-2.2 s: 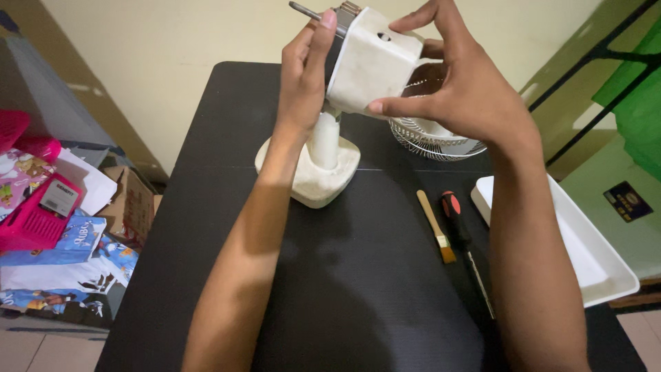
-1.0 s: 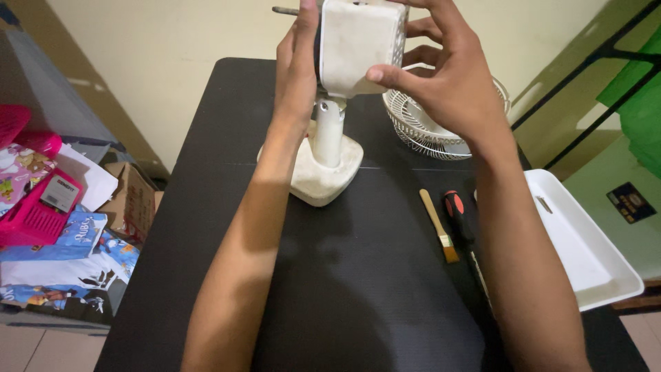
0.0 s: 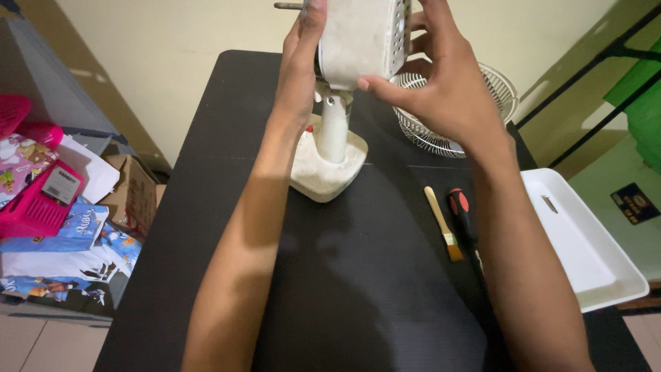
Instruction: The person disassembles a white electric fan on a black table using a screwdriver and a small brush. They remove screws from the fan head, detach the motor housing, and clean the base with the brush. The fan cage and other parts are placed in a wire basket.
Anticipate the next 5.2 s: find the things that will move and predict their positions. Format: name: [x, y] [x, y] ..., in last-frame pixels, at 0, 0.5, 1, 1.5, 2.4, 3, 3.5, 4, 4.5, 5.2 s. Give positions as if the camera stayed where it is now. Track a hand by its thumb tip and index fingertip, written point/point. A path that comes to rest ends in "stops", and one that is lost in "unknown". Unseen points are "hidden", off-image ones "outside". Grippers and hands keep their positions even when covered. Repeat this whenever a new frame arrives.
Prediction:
white vented motor cover: [362, 39] [361, 40] [359, 40] [373, 46] [379, 49] [380, 49] [379, 49] [376, 50] [371, 47] [371, 48]
left hand: [316, 22]/[339, 10] [316, 30]/[344, 15] [317, 27]/[343, 14] [301, 21]/outside [320, 26]/[354, 5] [345, 38]/[358, 21] [341, 37]/[358, 25] [338, 34]/[355, 22] [330, 35]/[348, 16] [330, 33]/[353, 21]
right hand: [363, 87]/outside [361, 93]/outside [356, 91]/outside [356, 97]/[407, 8] [356, 94]/[418, 2] [355, 92]/[412, 11] [354, 94]/[420, 1] [358, 100]/outside [392, 74]/outside [460, 22]/[432, 27]

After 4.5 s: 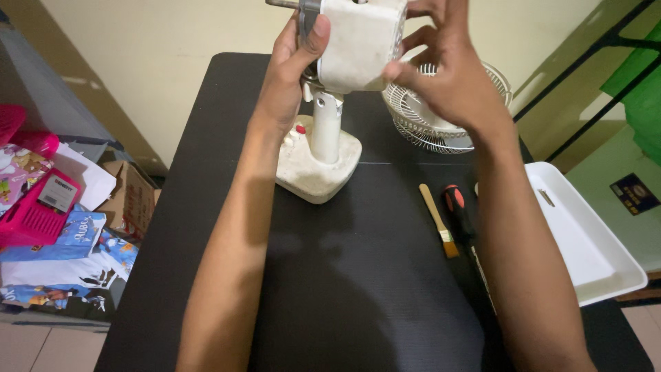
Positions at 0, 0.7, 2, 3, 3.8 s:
white vented motor cover: [360, 44] [360, 45] [345, 43] [343, 46] [339, 50]
small metal screw: [519, 198] [519, 198] [519, 198] [445, 39] [404, 26]
left hand: [317, 34]/[337, 13] [317, 31]/[342, 18] [297, 29]/[327, 10] [296, 27]/[326, 17] [284, 22]/[328, 11]
right hand: [383, 71]/outside [451, 16]/[423, 22] [529, 167]/[537, 163] [440, 47]/[444, 35] [405, 48]/[405, 30]

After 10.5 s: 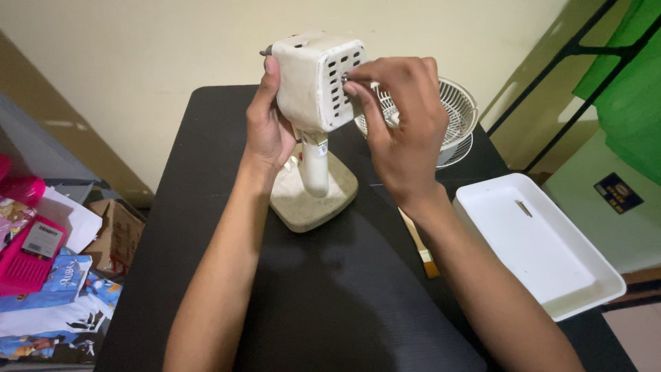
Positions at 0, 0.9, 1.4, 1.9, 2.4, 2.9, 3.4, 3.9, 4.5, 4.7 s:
black and red screwdriver: hidden hidden [448, 256] [448, 256] [447, 256] [544, 26] [522, 31] [514, 33] [510, 32] [508, 33]
right hand: [348, 86]/[355, 78] [351, 82]/[359, 77] [374, 73]/[376, 65] [431, 211]/[437, 204] [420, 217]/[425, 211] [597, 53]/outside [594, 59]/[597, 8] [598, 55]/[591, 17] [616, 51]/[589, 28] [617, 48]/[586, 29]

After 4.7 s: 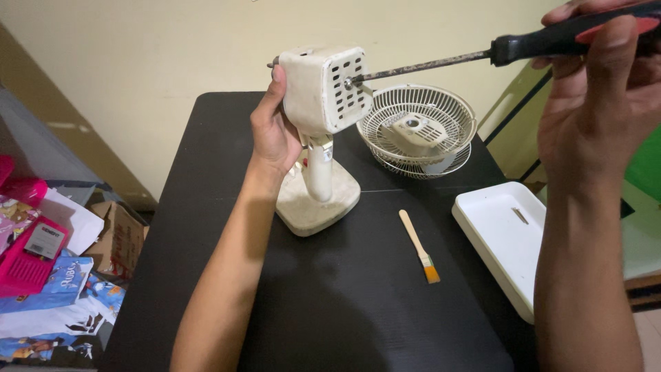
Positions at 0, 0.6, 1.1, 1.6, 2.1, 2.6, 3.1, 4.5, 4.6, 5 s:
small metal screw: [349, 83] [349, 83] [349, 81] [350, 68] [357, 62] [356, 58] [346, 62] [352, 64] stops
black and red screwdriver: [501, 52] [487, 55] [488, 67] [498, 56] [513, 49] [520, 45] [512, 47] [516, 53] stops
left hand: [272, 73]/[307, 60] [273, 72]/[307, 59] [272, 73]/[307, 57] [272, 73]/[306, 58] [273, 70]/[307, 57] [240, 61]/[299, 64] [226, 23]/[231, 46] [352, 78]/[351, 58] [352, 78]/[351, 59] [348, 78]/[346, 64]
right hand: [602, 64]/[574, 46] [575, 83]/[553, 64] [572, 77]/[553, 59] [578, 72]/[560, 51] [586, 69]/[568, 49] [589, 70]/[573, 50] [586, 70]/[570, 51] stops

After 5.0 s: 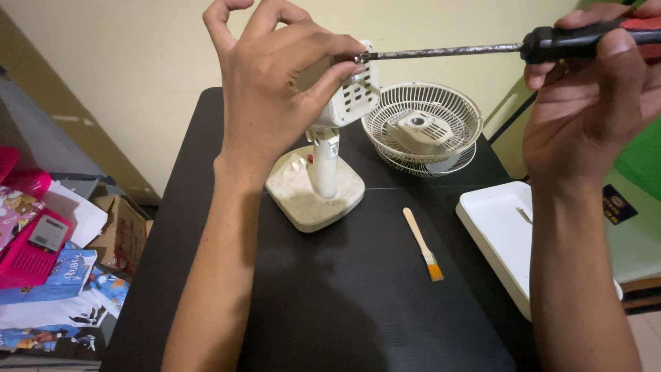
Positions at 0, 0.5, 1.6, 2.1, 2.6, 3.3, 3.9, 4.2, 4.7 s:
white vented motor cover: [337, 88] [337, 88] [337, 88] [337, 88] [337, 88] [331, 83] [332, 84] [331, 84] [324, 74]
small metal screw: [359, 58] [349, 64] [362, 73] [366, 73] [361, 76] [359, 76] [359, 75] [354, 77] [345, 63]
black and red screwdriver: [532, 45] [543, 39] [541, 56] [544, 56] [534, 58] [527, 60] [522, 64] [513, 67] [496, 49]
left hand: [357, 70]/[356, 57] [362, 75]/[366, 62] [325, 109]/[275, 19] [292, 53]/[249, 35] [276, 23]/[263, 25] [302, 33]/[309, 26] [302, 35]/[317, 34] [300, 35]/[317, 31] [285, 34]/[293, 28]
right hand: [597, 64]/[587, 46] [608, 63]/[597, 45] [612, 62]/[604, 44] [609, 62]/[604, 45] [605, 65]/[600, 46] [596, 69]/[598, 45] [596, 66]/[605, 47] [581, 68]/[601, 48] [553, 40]/[562, 36]

